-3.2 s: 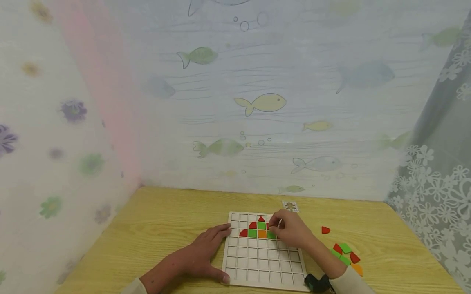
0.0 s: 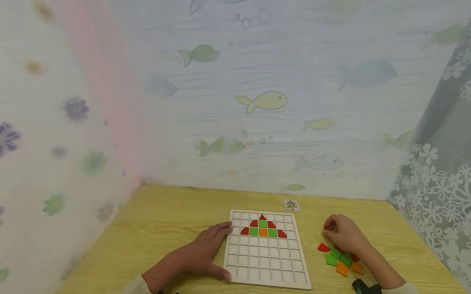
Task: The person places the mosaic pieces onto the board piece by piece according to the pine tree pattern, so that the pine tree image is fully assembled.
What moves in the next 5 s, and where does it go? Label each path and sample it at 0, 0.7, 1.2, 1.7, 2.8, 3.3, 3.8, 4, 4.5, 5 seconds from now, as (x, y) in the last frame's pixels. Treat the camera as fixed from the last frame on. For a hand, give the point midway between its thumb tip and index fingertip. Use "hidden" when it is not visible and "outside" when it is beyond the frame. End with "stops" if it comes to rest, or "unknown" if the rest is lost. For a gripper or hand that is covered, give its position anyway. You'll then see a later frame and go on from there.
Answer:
red quarter-circle mosaic piece: (325, 228) (320, 230) (303, 230) (284, 233) (273, 242) stops
right hand: (321, 230) (315, 229) (299, 231) (281, 232) (270, 242) (271, 241) (282, 234) (291, 231) (311, 236) (316, 246)

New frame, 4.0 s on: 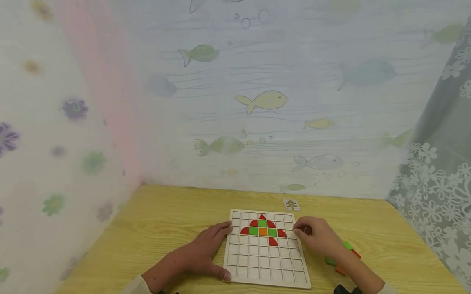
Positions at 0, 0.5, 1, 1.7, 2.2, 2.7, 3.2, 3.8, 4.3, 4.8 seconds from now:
red quarter-circle mosaic piece: (323, 247) (323, 247) (322, 245) (320, 244) (319, 240) (307, 242) (288, 238) (268, 235) (255, 236) (254, 240)
right hand: (291, 231) (311, 236) (316, 246) (315, 246) (312, 243) (301, 240) (286, 237) (266, 234) (254, 234) (252, 237)

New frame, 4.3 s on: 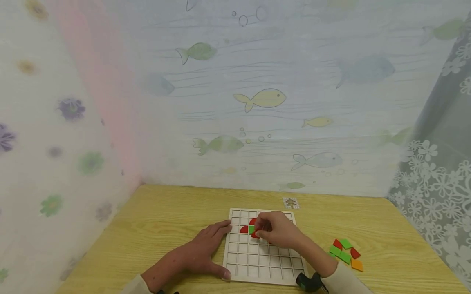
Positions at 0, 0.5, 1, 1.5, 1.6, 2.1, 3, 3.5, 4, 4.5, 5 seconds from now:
right hand: (253, 233) (251, 236) (252, 237) (251, 239) (250, 240) (250, 240) (274, 235) (297, 234) (315, 236) (322, 236) (330, 246)

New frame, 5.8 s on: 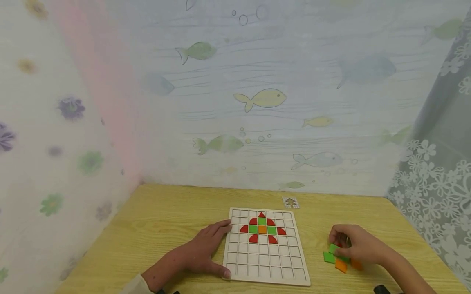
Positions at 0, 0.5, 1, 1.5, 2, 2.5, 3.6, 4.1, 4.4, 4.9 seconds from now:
green square mosaic piece: (333, 248) (331, 247) (308, 239) (286, 234) (272, 231) (264, 237) stops
right hand: (329, 247) (326, 243) (305, 235) (283, 231) (269, 228) (261, 234) (261, 237) (275, 235) (286, 234) (306, 235)

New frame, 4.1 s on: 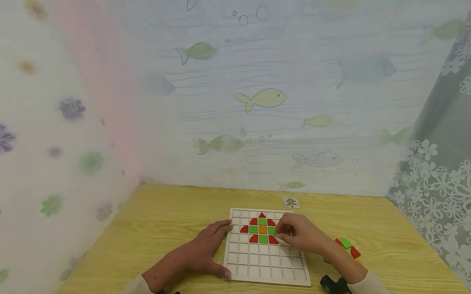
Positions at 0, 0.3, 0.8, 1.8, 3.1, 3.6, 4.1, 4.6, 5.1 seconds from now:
red quarter-circle mosaic piece: (339, 242) (339, 242) (339, 242) (339, 242) (338, 246) (338, 245) (337, 246) (336, 246) (323, 243)
right hand: (275, 235) (286, 234) (306, 235) (333, 240) (331, 247) (330, 247) (330, 247) (329, 246) (317, 239)

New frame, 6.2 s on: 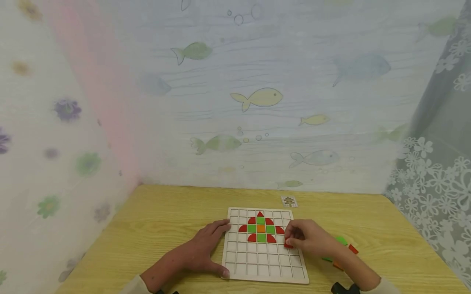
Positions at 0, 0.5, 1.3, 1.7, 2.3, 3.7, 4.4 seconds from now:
right hand: (284, 240) (278, 242) (278, 246) (278, 247) (292, 238) (346, 244) (347, 247)

